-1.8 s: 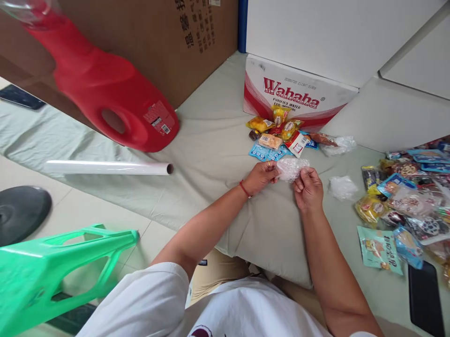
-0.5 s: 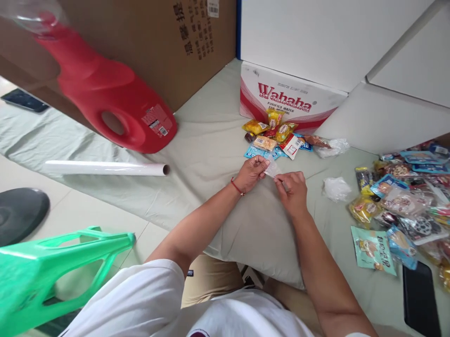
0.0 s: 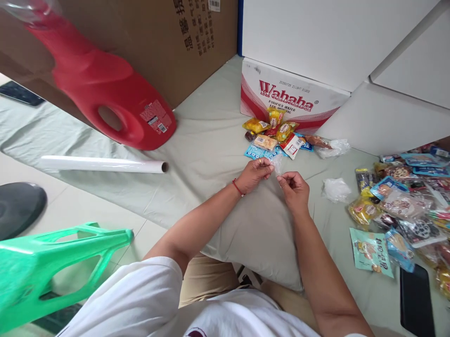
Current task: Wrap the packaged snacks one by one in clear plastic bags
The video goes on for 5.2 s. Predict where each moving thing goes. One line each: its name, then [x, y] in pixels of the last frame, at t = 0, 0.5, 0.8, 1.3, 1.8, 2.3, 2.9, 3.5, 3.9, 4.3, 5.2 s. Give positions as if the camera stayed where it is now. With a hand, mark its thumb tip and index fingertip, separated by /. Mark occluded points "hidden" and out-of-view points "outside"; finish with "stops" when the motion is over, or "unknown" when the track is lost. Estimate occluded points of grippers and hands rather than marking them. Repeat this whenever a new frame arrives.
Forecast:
clear plastic wrap sheet: [277, 167] [281, 172] [282, 172] [281, 185] [283, 186] [281, 180] [280, 185] [287, 178] [279, 177] [273, 177] [278, 223]
left hand: [278, 167]/[270, 167] [264, 163]/[258, 163] [261, 159]/[254, 160] [266, 159]/[266, 157] [271, 164]/[270, 167] [261, 154]/[259, 157] [272, 172]/[272, 168] [260, 155]/[254, 155] [251, 147]/[246, 153] [254, 149]/[250, 155] [248, 189]/[241, 193]
right hand: [279, 177]/[282, 179] [304, 170]/[305, 173] [310, 169]/[310, 174] [297, 169]/[297, 172] [303, 168]/[303, 171] [312, 167]/[311, 171] [313, 167]/[312, 170] [323, 169]/[323, 172] [317, 169]/[319, 172] [268, 185]/[271, 176] [318, 204]/[318, 206]

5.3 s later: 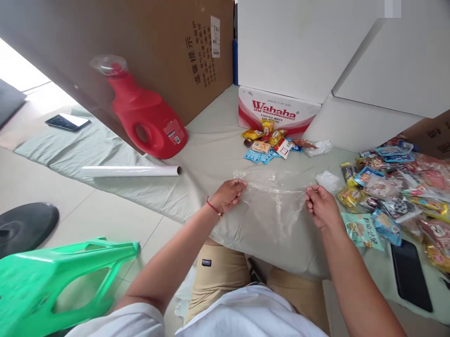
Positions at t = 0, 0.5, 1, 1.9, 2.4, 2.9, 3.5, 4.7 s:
red and white snack packet: [283, 148] [283, 148] [283, 148] [283, 148] [285, 149] [291, 173] [277, 198] [275, 191]
left hand: [252, 183]/[244, 185] [256, 183]/[259, 182] [264, 206]/[262, 188] [259, 187]/[258, 172] [260, 187]/[259, 172] [260, 188]/[258, 172] [260, 187]/[258, 172] [252, 222]/[260, 210]
right hand: [305, 186]/[309, 190] [295, 187]/[299, 192] [301, 196]/[306, 193] [313, 173]/[315, 169] [283, 155]/[285, 144] [291, 183]/[289, 173] [279, 206]/[273, 193] [299, 243]/[297, 231]

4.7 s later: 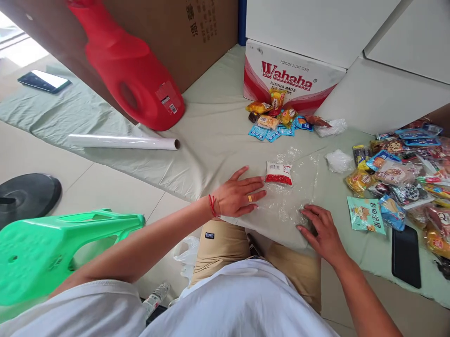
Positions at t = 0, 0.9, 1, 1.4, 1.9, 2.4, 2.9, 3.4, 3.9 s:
clear plastic wrap sheet: [283, 187] [288, 187] [285, 181] [284, 170] [286, 169] [289, 167] [294, 165] [288, 167] [287, 166]
left hand: [255, 201]/[263, 190] [267, 159]/[266, 162] [255, 154]/[254, 156] [244, 149]/[247, 141] [260, 200]/[272, 201] [260, 181]/[261, 174] [276, 179]/[287, 173] [254, 161]/[254, 157] [254, 163]/[256, 165]
right hand: [301, 224]/[300, 212] [312, 221]/[307, 218] [317, 212]/[312, 210] [311, 159]/[313, 161] unknown

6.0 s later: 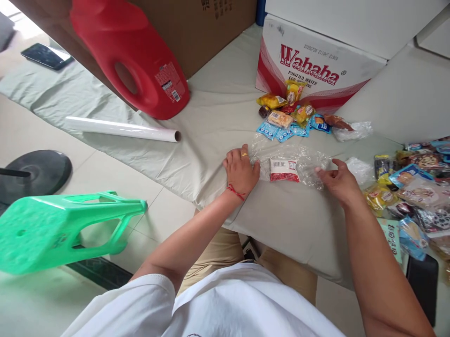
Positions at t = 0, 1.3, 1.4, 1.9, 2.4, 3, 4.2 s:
clear plastic wrap sheet: [290, 166] [282, 176] [273, 176] [280, 180] [296, 191] [297, 185] [287, 185]
red and white snack packet: [284, 170] [280, 178] [276, 177] [275, 179] [287, 183] [282, 178] [288, 184]
left hand: [257, 161]/[249, 147] [258, 165]/[259, 156] [257, 164]/[258, 162] [264, 167]/[258, 167] [280, 179]/[289, 179] [281, 188]/[286, 181] [275, 163]/[276, 168]
right hand: [318, 167]/[329, 160] [285, 168]/[276, 164] [281, 182]/[271, 173] [279, 190]/[266, 181] [304, 183]/[293, 177] [304, 182]/[310, 185] [295, 182]/[292, 173]

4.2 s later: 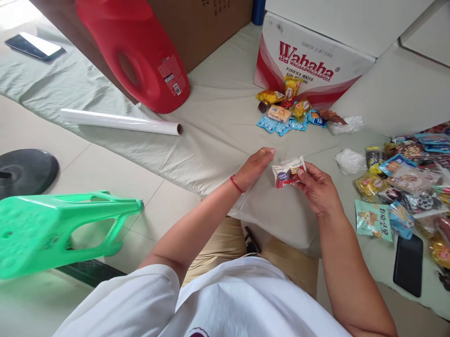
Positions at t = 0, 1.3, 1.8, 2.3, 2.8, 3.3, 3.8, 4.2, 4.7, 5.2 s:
clear plastic wrap sheet: [289, 172] [359, 161] [368, 160] stops
red and white snack packet: [289, 172] [359, 161] [368, 160] stops
clear plastic wrap sheet: hidden hidden [338, 160] [363, 137] [394, 108] [296, 145] [296, 144] [291, 146] [293, 142] [287, 145]
crumpled white plastic wad: [350, 161] hidden [339, 161] [318, 125] stops
left hand: [277, 152]/[278, 158] [293, 154]/[287, 160] [294, 154]/[287, 160] [294, 153]/[288, 157] [293, 153]/[288, 157] [295, 148]/[291, 141] [283, 139]/[275, 137] [276, 142]/[269, 139] [269, 128]/[265, 108] [262, 122]/[261, 125]
right hand: [296, 169]/[293, 162] [369, 149]/[367, 149] [336, 166]/[335, 164] unknown

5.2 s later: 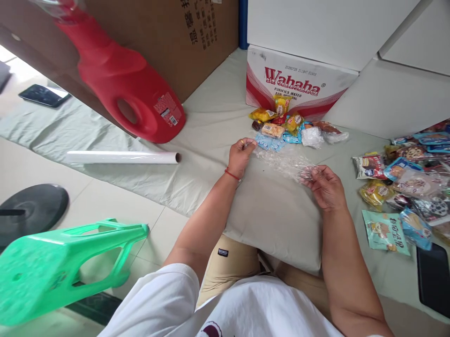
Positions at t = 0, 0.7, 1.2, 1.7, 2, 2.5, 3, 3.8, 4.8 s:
clear plastic wrap sheet: [283, 163] [287, 164] [290, 164] [275, 176] [281, 186] [287, 207] [276, 230] [273, 202] [281, 192]
left hand: [256, 143]/[255, 145] [249, 131]/[250, 148] [247, 130]/[247, 141] [310, 200]/[295, 201] [289, 202]/[282, 207] [252, 210]/[246, 215] [246, 222]/[248, 208] [239, 190]/[237, 191] [247, 153]/[247, 160]
right hand: [312, 171]/[314, 172] [328, 166]/[330, 167] [338, 172]/[337, 174] [308, 203]/[304, 199] [310, 206]/[306, 203] [328, 220]/[328, 210] [291, 202]/[293, 194] [300, 176]/[303, 176] [311, 168]/[310, 171]

